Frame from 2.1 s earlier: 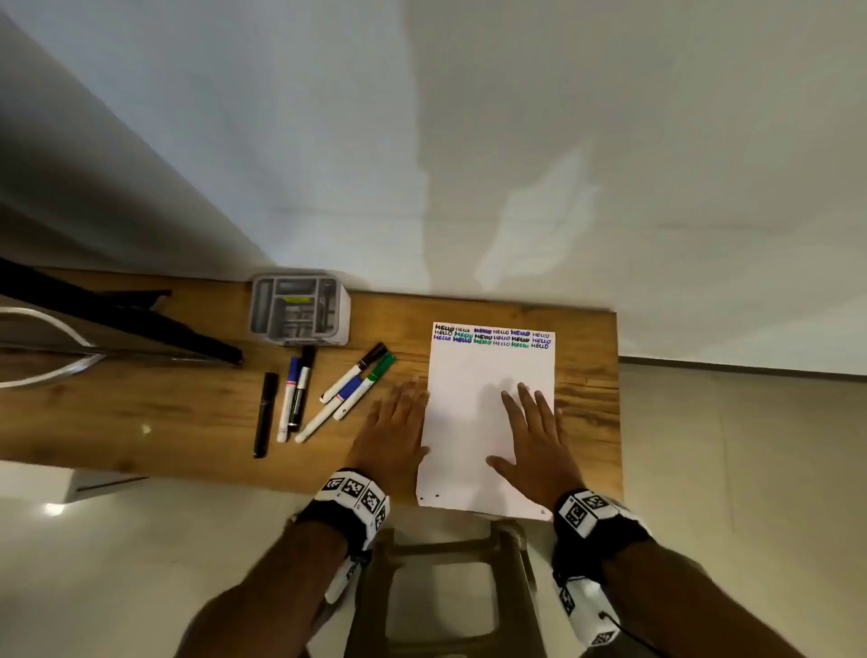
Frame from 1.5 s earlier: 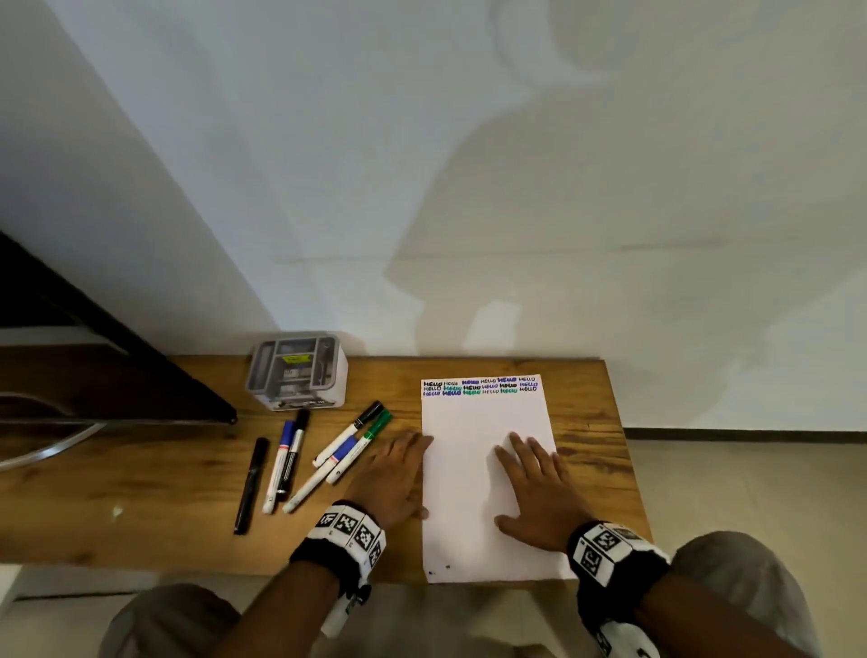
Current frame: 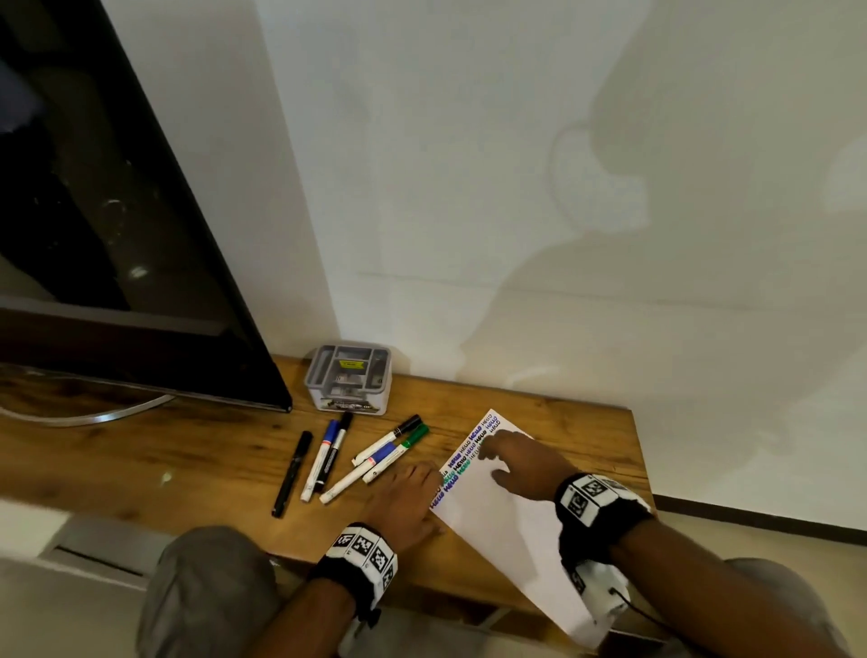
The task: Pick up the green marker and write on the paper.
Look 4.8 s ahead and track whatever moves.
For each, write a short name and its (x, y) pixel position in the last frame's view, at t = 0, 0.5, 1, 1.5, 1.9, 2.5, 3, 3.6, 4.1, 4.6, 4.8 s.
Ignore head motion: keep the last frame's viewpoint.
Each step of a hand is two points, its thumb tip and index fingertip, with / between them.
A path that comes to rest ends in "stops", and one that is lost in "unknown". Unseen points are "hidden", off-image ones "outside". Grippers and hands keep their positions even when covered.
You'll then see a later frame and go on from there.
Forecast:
green marker: (396, 454) (388, 460) (468, 414) (465, 445) (458, 463) (454, 454) (472, 438) (564, 415) (590, 405) (519, 440) (488, 496)
green marker cap: (417, 434) (408, 445) (441, 440) (429, 458) (427, 454) (426, 445) (438, 447) (553, 423) stops
left hand: (445, 521)/(443, 470) (433, 518)/(436, 484) (434, 475)/(431, 447) (440, 467)/(437, 451) (430, 453)/(434, 451) (426, 445)/(433, 443) (429, 447)/(437, 426) (430, 497)/(449, 469) (431, 497)/(445, 469) stops
right hand: (495, 472)/(482, 455) (404, 452)/(396, 436) (453, 428)/(458, 422) (458, 444)/(452, 448) (446, 470)/(445, 450) (436, 453)/(437, 448) (438, 450)/(450, 441) (552, 430)/(556, 421) (589, 389)/(575, 396) (496, 459)/(490, 438) (471, 480)/(460, 492)

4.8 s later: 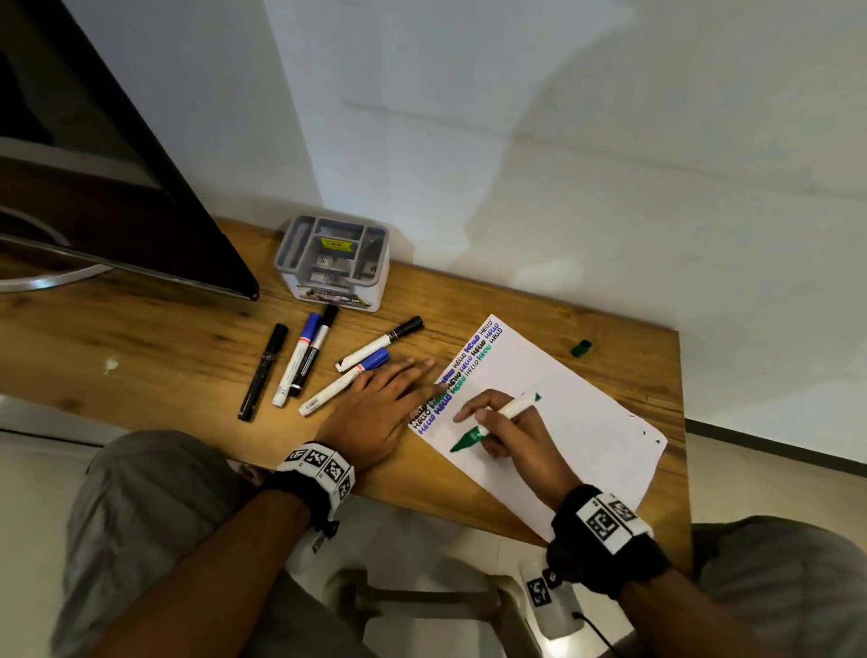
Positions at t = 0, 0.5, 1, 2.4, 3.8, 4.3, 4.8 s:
green marker: (496, 422) (473, 435) (472, 438) (475, 434) (484, 429) (506, 398) (626, 340)
right hand: (478, 404)/(463, 417) (438, 442)/(445, 426) (441, 443)/(448, 434) (443, 436)/(454, 429) (451, 429)/(464, 425) (478, 400)/(481, 398) (592, 346)/(609, 314)

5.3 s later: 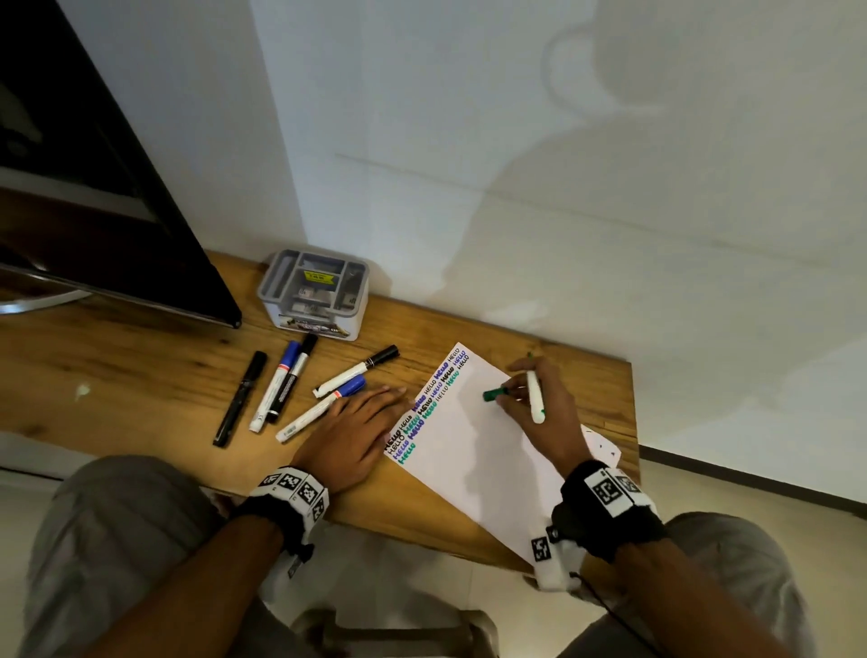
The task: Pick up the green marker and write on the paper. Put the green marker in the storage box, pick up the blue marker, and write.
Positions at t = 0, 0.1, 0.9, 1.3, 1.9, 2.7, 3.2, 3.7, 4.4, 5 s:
green marker: (534, 392) (513, 407) (482, 414) (454, 416) (433, 425) (407, 314) (356, 252) (358, 263) stops
green marker cap: (494, 393) (468, 411) (401, 420) (401, 420) (393, 416) (397, 277) (364, 238) (359, 248) stops
blue marker: (320, 408) (320, 408) (320, 408) (320, 408) (320, 408) (320, 408) (320, 408) (320, 408) (338, 405) (419, 388)
blue marker cap: (352, 385) (352, 385) (352, 385) (352, 385) (352, 385) (352, 385) (352, 385) (352, 385) (368, 393) (384, 400)
left hand: (392, 433)/(412, 399) (392, 432)/(409, 389) (402, 433)/(408, 414) (406, 429)/(413, 411) (395, 429)/(400, 414) (346, 387)/(344, 354) (334, 386)/(335, 371) (332, 396)/(331, 374) (346, 400)/(339, 357) (379, 399)/(384, 387)
right hand: (502, 400)/(513, 373) (476, 415)/(486, 387) (461, 407)/(450, 400) (435, 415)/(435, 411) (437, 435)/(432, 419) (401, 326)/(410, 322) (348, 262)/(349, 259) (378, 280)/(384, 260) (340, 406)/(334, 388) (392, 389)/(398, 394)

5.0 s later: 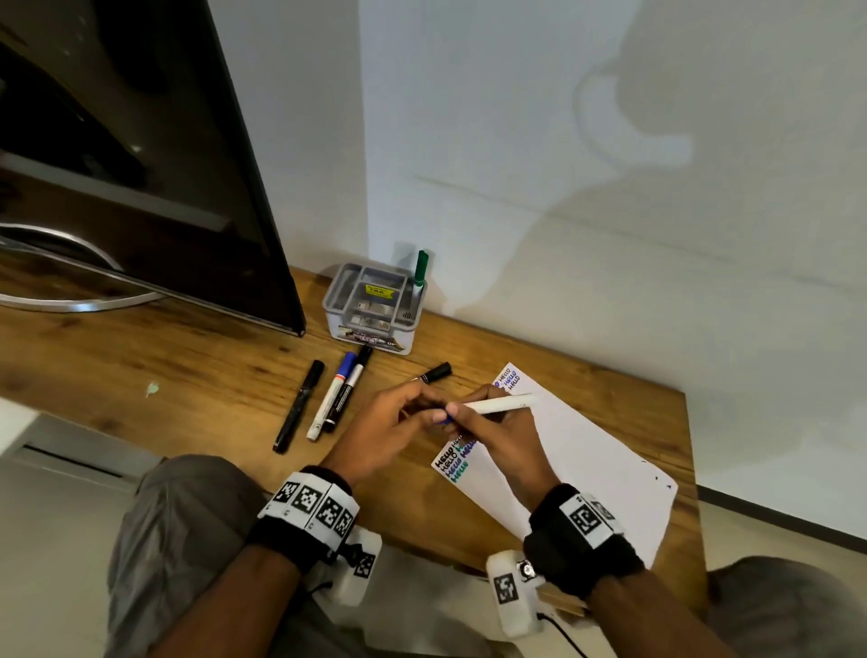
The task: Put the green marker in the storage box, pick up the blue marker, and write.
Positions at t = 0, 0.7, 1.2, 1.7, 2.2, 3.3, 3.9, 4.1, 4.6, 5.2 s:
blue marker: (485, 406) (484, 400) (501, 397) (514, 393) (568, 377) (513, 470) (507, 478) (506, 480) (508, 482) (512, 476)
blue marker cap: (444, 415) (438, 402) (426, 394) (433, 393) (531, 391) (603, 408) stops
left hand: (442, 414)/(447, 402) (439, 408)/(435, 400) (425, 401)/(423, 393) (430, 409)/(431, 375) (441, 453)/(459, 424) (438, 456)/(462, 426) stops
right hand: (455, 405)/(459, 410) (460, 393)/(451, 393) (478, 387)/(470, 392) (467, 401)/(481, 370) (530, 395)/(543, 363) (487, 468)/(477, 456) (469, 487)/(477, 474) (467, 488)/(475, 475) (468, 491)/(478, 483) (470, 483)/(483, 471)

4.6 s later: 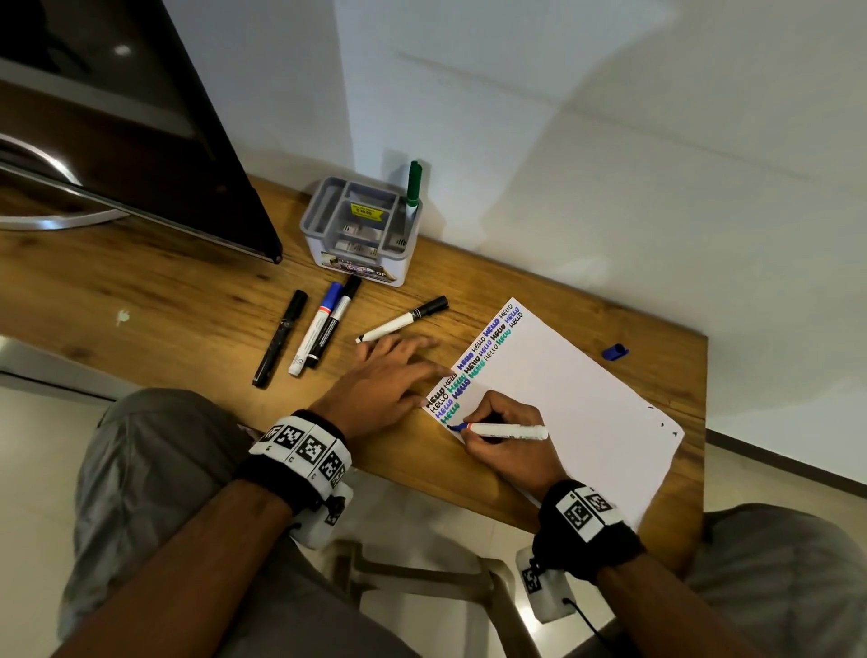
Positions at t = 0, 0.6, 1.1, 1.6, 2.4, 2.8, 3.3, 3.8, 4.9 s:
blue marker: (500, 430) (505, 424) (504, 424) (506, 424) (511, 420) (539, 393) (653, 347) (588, 359) (499, 352)
blue marker cap: (615, 351) (615, 351) (615, 351) (615, 351) (615, 351) (615, 351) (623, 349) (539, 355) (424, 353)
left hand: (428, 400)/(453, 368) (428, 401)/(454, 367) (428, 401)/(452, 367) (427, 402)/(453, 368) (427, 402)/(453, 367) (429, 402)/(455, 367) (433, 395)/(457, 364) (437, 390)/(457, 348) (432, 370)/(432, 347)
right hand: (459, 434)/(470, 426) (461, 426)/(476, 414) (464, 424)/(476, 417) (469, 424)/(481, 415) (478, 418)/(490, 407) (505, 389)/(505, 389) (619, 352)/(639, 320) (547, 359)/(565, 328) (471, 350)/(475, 344)

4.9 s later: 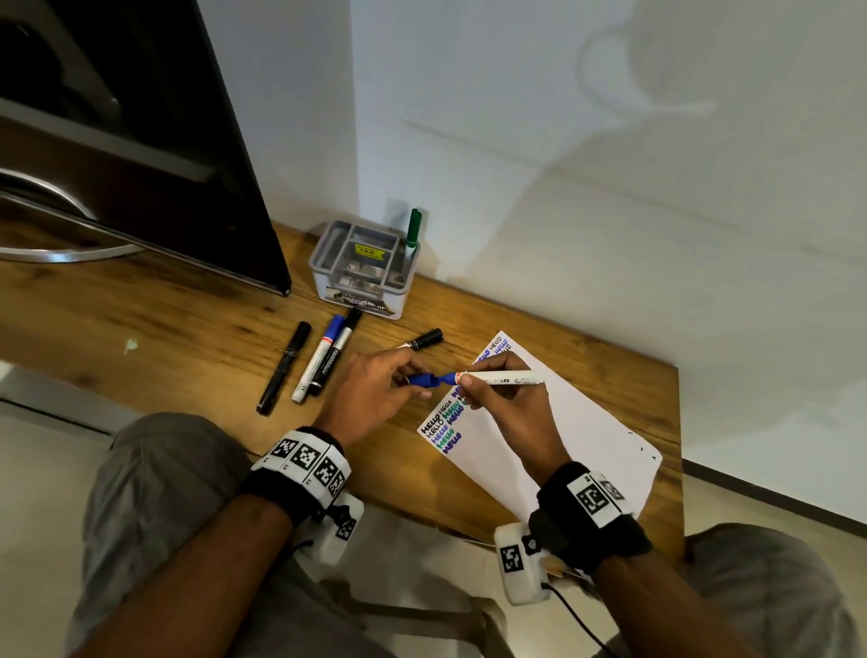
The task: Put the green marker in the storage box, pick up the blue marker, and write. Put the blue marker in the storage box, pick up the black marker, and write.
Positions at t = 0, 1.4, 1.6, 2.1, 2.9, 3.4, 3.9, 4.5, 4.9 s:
blue marker: (493, 379) (416, 263) (411, 259) stops
blue marker cap: (423, 380) (437, 254) (420, 247) (415, 240) stops
black marker with white barrel: (409, 346) (409, 346) (409, 346) (409, 346) (455, 355) (449, 384) (450, 377) (493, 356) (613, 353)
black marker cap: (429, 338) (429, 338) (429, 338) (429, 338) (476, 319) (427, 375) (412, 362) (459, 360) (591, 362)
left hand: (431, 396)/(430, 374) (400, 362)/(404, 357) (391, 363)/(394, 354) (371, 367)/(383, 349) (430, 380)/(428, 342) (431, 383)/(437, 376) (425, 375)/(425, 368) (431, 383)/(435, 360) (431, 419)/(444, 396)
right hand: (468, 376)/(471, 371) (423, 264)/(423, 260) (413, 261)/(406, 253) (458, 324)/(454, 323) (459, 340)/(444, 345) (433, 387)/(430, 388) (431, 379)/(431, 378) (458, 365)/(465, 357) (590, 365)/(602, 356)

